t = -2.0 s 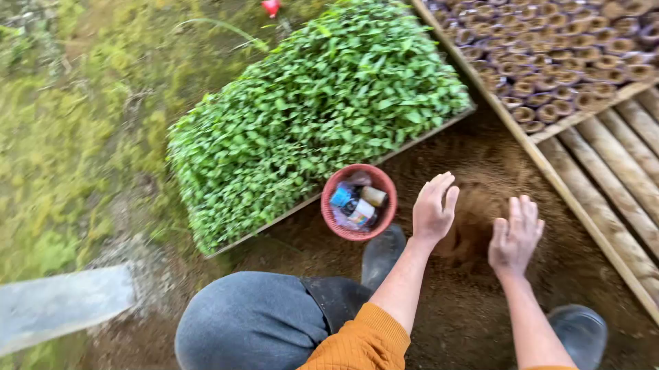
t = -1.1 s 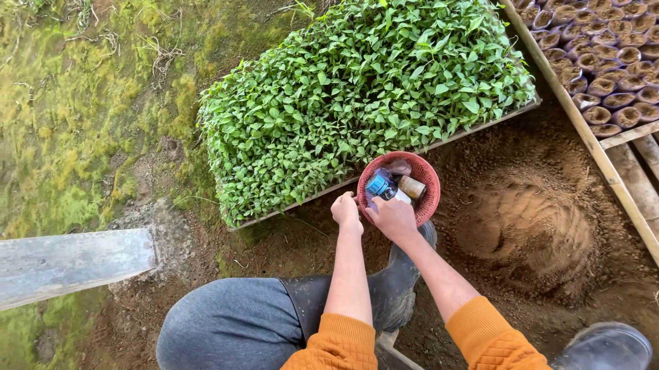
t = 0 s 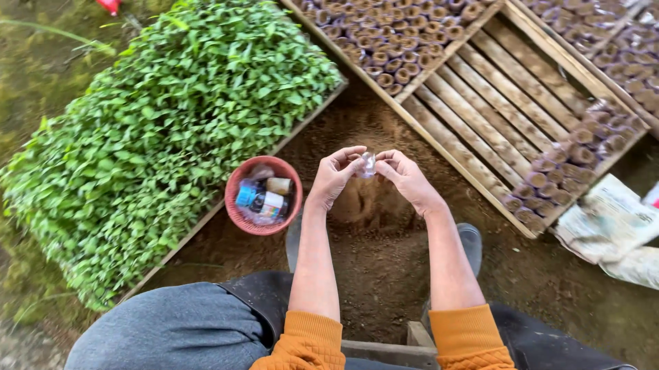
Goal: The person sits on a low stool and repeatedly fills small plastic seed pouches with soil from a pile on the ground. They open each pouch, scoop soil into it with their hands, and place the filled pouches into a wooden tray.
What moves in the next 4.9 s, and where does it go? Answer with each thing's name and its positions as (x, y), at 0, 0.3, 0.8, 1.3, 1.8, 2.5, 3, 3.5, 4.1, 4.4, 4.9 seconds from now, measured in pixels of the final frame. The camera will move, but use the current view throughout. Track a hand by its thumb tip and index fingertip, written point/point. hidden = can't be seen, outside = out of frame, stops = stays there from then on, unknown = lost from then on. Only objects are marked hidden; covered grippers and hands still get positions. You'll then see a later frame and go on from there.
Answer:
small clear purple-tinted plastic seed pouch: (368, 164) (400, 151) (405, 150) (389, 159) (383, 162) (382, 153) (377, 151) (381, 150) (383, 148) (365, 146) hidden
left hand: (366, 161)/(366, 149) (397, 148)/(394, 144) (392, 126)/(396, 120) (400, 165)/(394, 134) (382, 149)/(376, 132) (380, 152)/(372, 132) (367, 142)/(369, 129) (375, 148)/(371, 132) (374, 144)/(371, 129) (363, 139)/(347, 122) (377, 221)/(366, 204)
right hand: (375, 162)/(373, 158) (402, 157)/(403, 158) (409, 153)/(412, 155) (390, 157)/(393, 159) (389, 159)/(393, 162) (380, 157)/(384, 147) (400, 145)/(391, 138) (392, 143)/(385, 137) (377, 152)/(375, 144) (380, 161)/(384, 142) (383, 186)/(379, 173)

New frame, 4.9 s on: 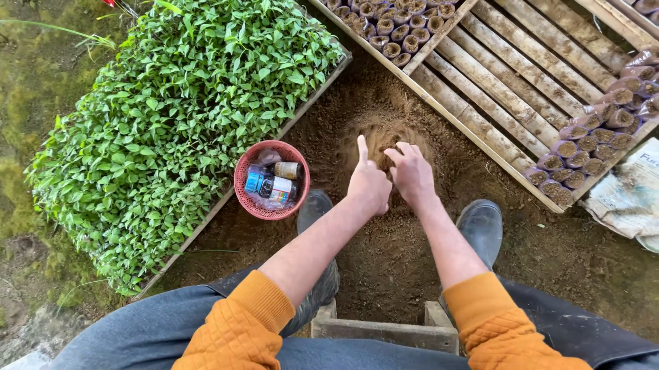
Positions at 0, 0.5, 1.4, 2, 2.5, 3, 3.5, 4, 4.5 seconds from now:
left hand: (386, 204)/(374, 187) (406, 193)/(390, 185) (402, 195)/(393, 191) (406, 197)/(405, 195) (394, 199)/(395, 197) (397, 199)/(397, 193) (394, 199)/(395, 194) (391, 189)/(390, 188) (395, 197)/(397, 196)
right hand: (393, 168)/(388, 153) (410, 167)/(413, 141) (395, 190)/(409, 155) (417, 177)/(417, 152) (408, 185)/(406, 176) (403, 182)/(411, 148) (403, 165)/(405, 155) (396, 188)/(408, 169) (407, 176)/(411, 157)

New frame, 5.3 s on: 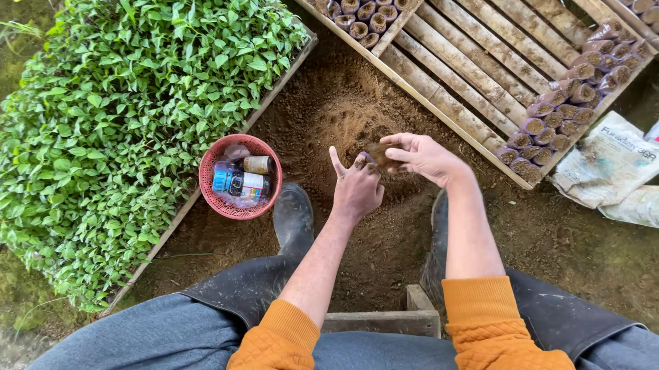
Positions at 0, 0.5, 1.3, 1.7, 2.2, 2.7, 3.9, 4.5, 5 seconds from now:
small clear purple-tinted plastic seed pouch: (366, 161) (362, 156) (364, 163) (362, 165) (359, 168) (367, 165) (374, 168) (392, 153) (362, 151)
left hand: (374, 185)/(374, 179) (375, 177)/(374, 175) (372, 185)/(371, 185) (373, 188)/(370, 183) (369, 190)/(369, 185) (375, 188)/(374, 183) (388, 189)/(381, 177) (376, 153)/(390, 143) (347, 135)/(369, 135)
right hand: (385, 158)/(379, 146) (373, 172)/(381, 157) (388, 155)/(361, 154) (396, 174)/(351, 162) (428, 166)/(403, 155) (388, 153)/(385, 149) (392, 170)/(380, 165) (410, 158)/(403, 154) (377, 158)/(373, 155)

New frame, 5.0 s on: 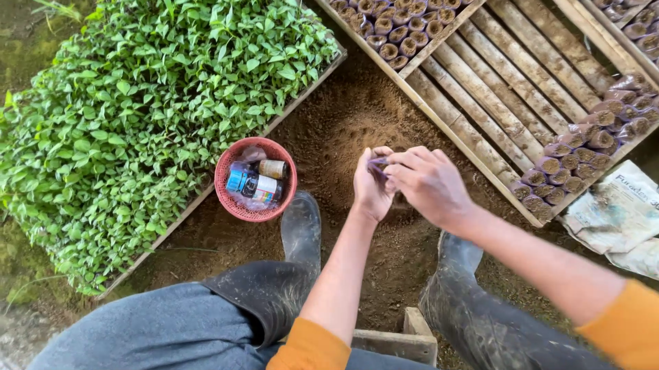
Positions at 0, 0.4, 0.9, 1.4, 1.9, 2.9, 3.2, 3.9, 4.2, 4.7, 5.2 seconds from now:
small clear purple-tinted plastic seed pouch: (379, 168) (359, 173) (365, 177) (379, 178) (379, 175) (381, 175) (382, 175) (386, 172) (366, 165) (369, 170) (374, 168)
left hand: (365, 150)/(387, 153) (353, 156)/(368, 162) (360, 161)/(374, 167) (374, 161)/(387, 173) (375, 161)/(387, 175) (376, 159)/(389, 172) (381, 161)/(392, 173) (385, 155)/(389, 171) (365, 149)/(378, 157) (368, 156)/(379, 166) (370, 154)/(383, 162)
right hand: (394, 176)/(391, 173) (394, 163)/(392, 150) (395, 169)/(392, 164) (397, 178)/(389, 172) (400, 176)/(390, 171) (381, 184)/(393, 180) (389, 175)/(398, 180) (392, 159)/(396, 163) (403, 165)/(410, 156) (393, 168)/(391, 162) (380, 179)/(377, 169)

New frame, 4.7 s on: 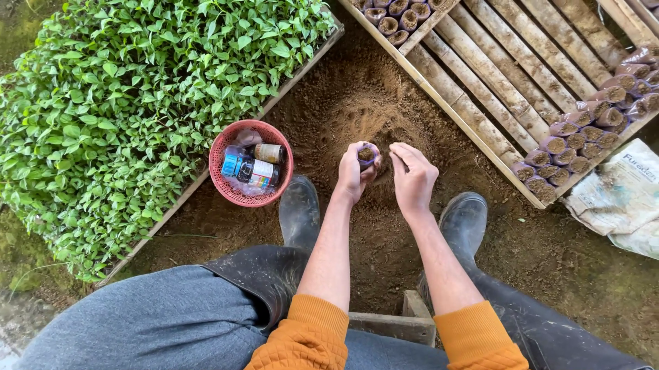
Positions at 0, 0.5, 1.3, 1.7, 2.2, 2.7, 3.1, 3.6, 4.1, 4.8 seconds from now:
small clear purple-tinted plastic seed pouch: (367, 155) (372, 153) (354, 151) (372, 154) (375, 157) (369, 156) (350, 152) (370, 154) (376, 155) (375, 155)
left hand: (365, 141)/(377, 151) (368, 139)/(381, 146) (353, 136)/(364, 144) (369, 144)/(383, 151) (373, 142)/(383, 150) (367, 140)/(381, 148) (347, 137)/(361, 144) (369, 141)/(382, 147) (373, 140)/(391, 145) (367, 141)/(383, 144)
right hand: (391, 153)/(388, 147) (378, 164)/(374, 155) (380, 179)/(380, 164) (379, 157)/(377, 153) (374, 166)/(378, 162) (369, 170)/(369, 152) (386, 175)/(382, 162) (365, 160)/(365, 152) (373, 170)/(378, 150) (372, 170)/(378, 153)

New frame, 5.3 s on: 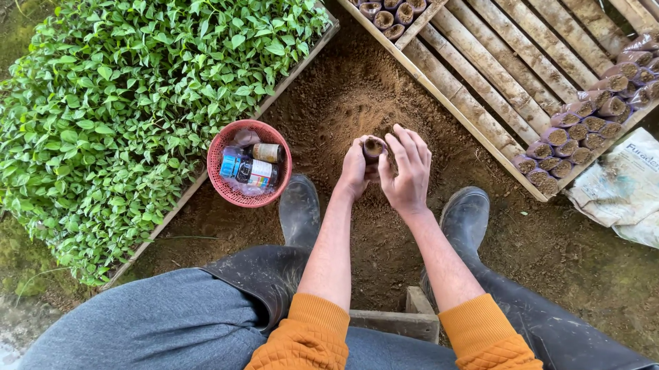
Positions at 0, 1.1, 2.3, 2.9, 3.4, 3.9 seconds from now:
small clear purple-tinted plastic seed pouch: (373, 149) (343, 150) (372, 151) (358, 148) (356, 147) (379, 145)
left hand: (366, 134)/(381, 141) (338, 137)/(352, 142) (364, 139)/(382, 142) (347, 134)/(365, 144) (351, 135)/(365, 145) (369, 127)/(384, 138)
right hand: (383, 154)/(385, 137) (389, 175)/(386, 168) (368, 170)/(371, 147) (373, 165)/(379, 141) (391, 161)/(386, 158) (375, 153)/(391, 124)

